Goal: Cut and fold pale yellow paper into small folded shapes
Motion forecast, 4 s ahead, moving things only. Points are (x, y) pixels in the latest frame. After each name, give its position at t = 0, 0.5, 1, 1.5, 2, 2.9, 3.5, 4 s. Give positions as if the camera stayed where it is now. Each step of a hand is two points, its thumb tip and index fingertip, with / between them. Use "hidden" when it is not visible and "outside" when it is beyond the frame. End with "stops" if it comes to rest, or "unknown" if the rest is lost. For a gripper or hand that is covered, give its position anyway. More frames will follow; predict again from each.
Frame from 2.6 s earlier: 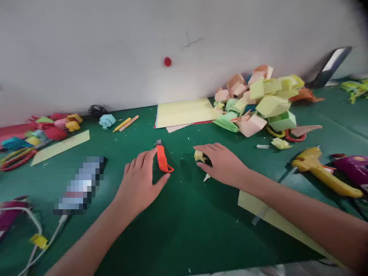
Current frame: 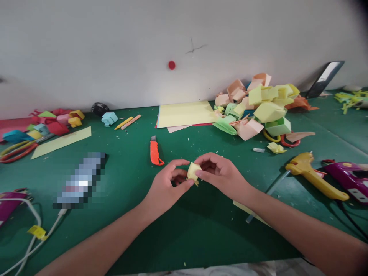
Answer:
small folded pale yellow paper cube: (194, 172) (193, 176) (205, 158) (250, 107) (243, 115) stops
orange utility knife: (155, 152) (155, 152) (155, 152) (155, 152) (155, 152) (155, 152) (149, 145) (148, 142)
narrow pale yellow paper strip: (254, 215) (254, 215) (254, 215) (254, 215) (254, 215) (254, 215) (265, 209) (262, 196)
translucent glue stick: (269, 194) (269, 194) (269, 194) (269, 194) (269, 194) (269, 194) (272, 199) (258, 190)
left hand: (194, 180)/(189, 165) (193, 184)/(193, 166) (190, 186)/(191, 166) (180, 175)/(187, 158) (181, 176)/(186, 159) (185, 165)/(190, 161) (163, 158)/(165, 156) (156, 154)/(158, 154)
right hand: (196, 172)/(196, 166) (196, 180)/(195, 174) (209, 160)/(208, 152) (253, 107)/(254, 105) (246, 116)/(248, 116) (255, 206)/(236, 194) (274, 212)/(261, 206) (265, 194)/(256, 190)

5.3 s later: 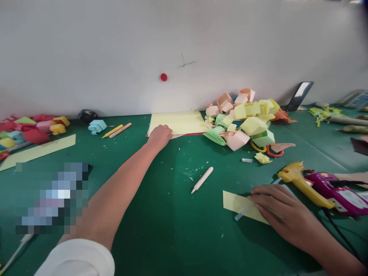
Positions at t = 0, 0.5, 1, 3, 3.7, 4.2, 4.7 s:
white pen-shaped tool: (202, 179) (202, 179) (201, 179) (229, 164) (221, 164) stops
large pale yellow paper sheet: (178, 123) (178, 123) hidden (184, 196) (183, 184) (181, 180) (183, 179)
right hand: (260, 206)/(250, 201) (218, 185)/(204, 179) (208, 176)/(204, 177) (225, 163)/(220, 162) (219, 170)/(212, 158) (219, 173)/(210, 160) (230, 176)/(223, 173)

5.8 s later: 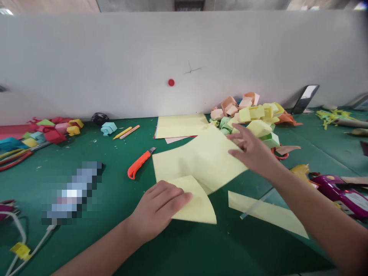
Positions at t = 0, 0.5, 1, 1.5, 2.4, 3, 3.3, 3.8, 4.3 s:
large pale yellow paper sheet: (201, 159) (183, 126) (179, 130) (180, 128) (184, 129) stops
wide pale yellow paper strip: (193, 201) (198, 226) (196, 220) (195, 212) (184, 180) stops
left hand: (177, 201)/(192, 197) (184, 209)/(194, 210) (182, 206)/(193, 197) (171, 202)/(195, 190) (187, 200)/(185, 181) (189, 200)/(194, 197) stops
right hand: (228, 151)/(231, 126) (207, 115)/(205, 105) (199, 132)/(197, 127) (187, 144)/(187, 136) (203, 199)/(201, 202) (204, 188)/(201, 180) (206, 191)/(204, 189) (216, 200)/(207, 197) (216, 200)/(206, 197)

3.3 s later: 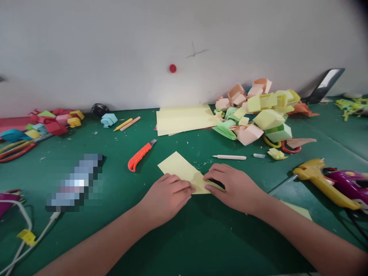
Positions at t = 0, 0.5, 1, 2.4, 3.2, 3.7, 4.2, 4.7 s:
left hand: (191, 195)/(195, 192) (191, 194)/(196, 191) (191, 194)/(198, 191) (190, 194)/(197, 192) (190, 195)/(197, 193) (180, 198)/(192, 199) (176, 200)/(189, 203) (177, 198)/(189, 204)
right hand: (208, 184)/(206, 183) (218, 194)/(208, 191) (218, 194)/(208, 190) (219, 193)/(208, 191) (218, 194)/(209, 191) (218, 195)/(209, 191) (214, 203)/(205, 193) (206, 213)/(190, 196)

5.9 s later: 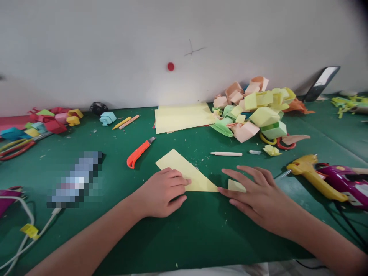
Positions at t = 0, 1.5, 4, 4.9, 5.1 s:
orange utility knife: (140, 152) (140, 152) (140, 152) (194, 204) (193, 208)
wide pale yellow paper strip: (186, 172) (192, 176) (206, 183) stops
right hand: (233, 198)/(219, 191) (234, 162)/(225, 154) (229, 154)/(224, 145) (216, 170)/(206, 157) (207, 192)/(194, 170)

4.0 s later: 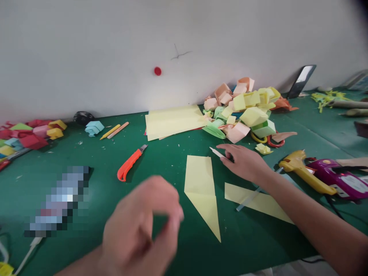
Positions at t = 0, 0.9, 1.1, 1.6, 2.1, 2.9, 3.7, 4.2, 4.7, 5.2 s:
orange utility knife: (131, 163) (191, 223) (189, 228) (203, 175) (197, 181) (194, 185) (194, 185) (195, 185) (197, 185) (199, 184)
wide pale yellow paper strip: (202, 192) (202, 192) (202, 192) (202, 192) (192, 190) (187, 186) stops
right hand: (223, 157)/(217, 148) (212, 176)/(201, 164) (205, 202)/(189, 181) (223, 175)/(206, 164) (214, 179)/(201, 174) (208, 187)/(195, 180) (208, 187)/(192, 182) (209, 186)/(195, 182) (212, 186)/(197, 182) (214, 184)/(199, 180)

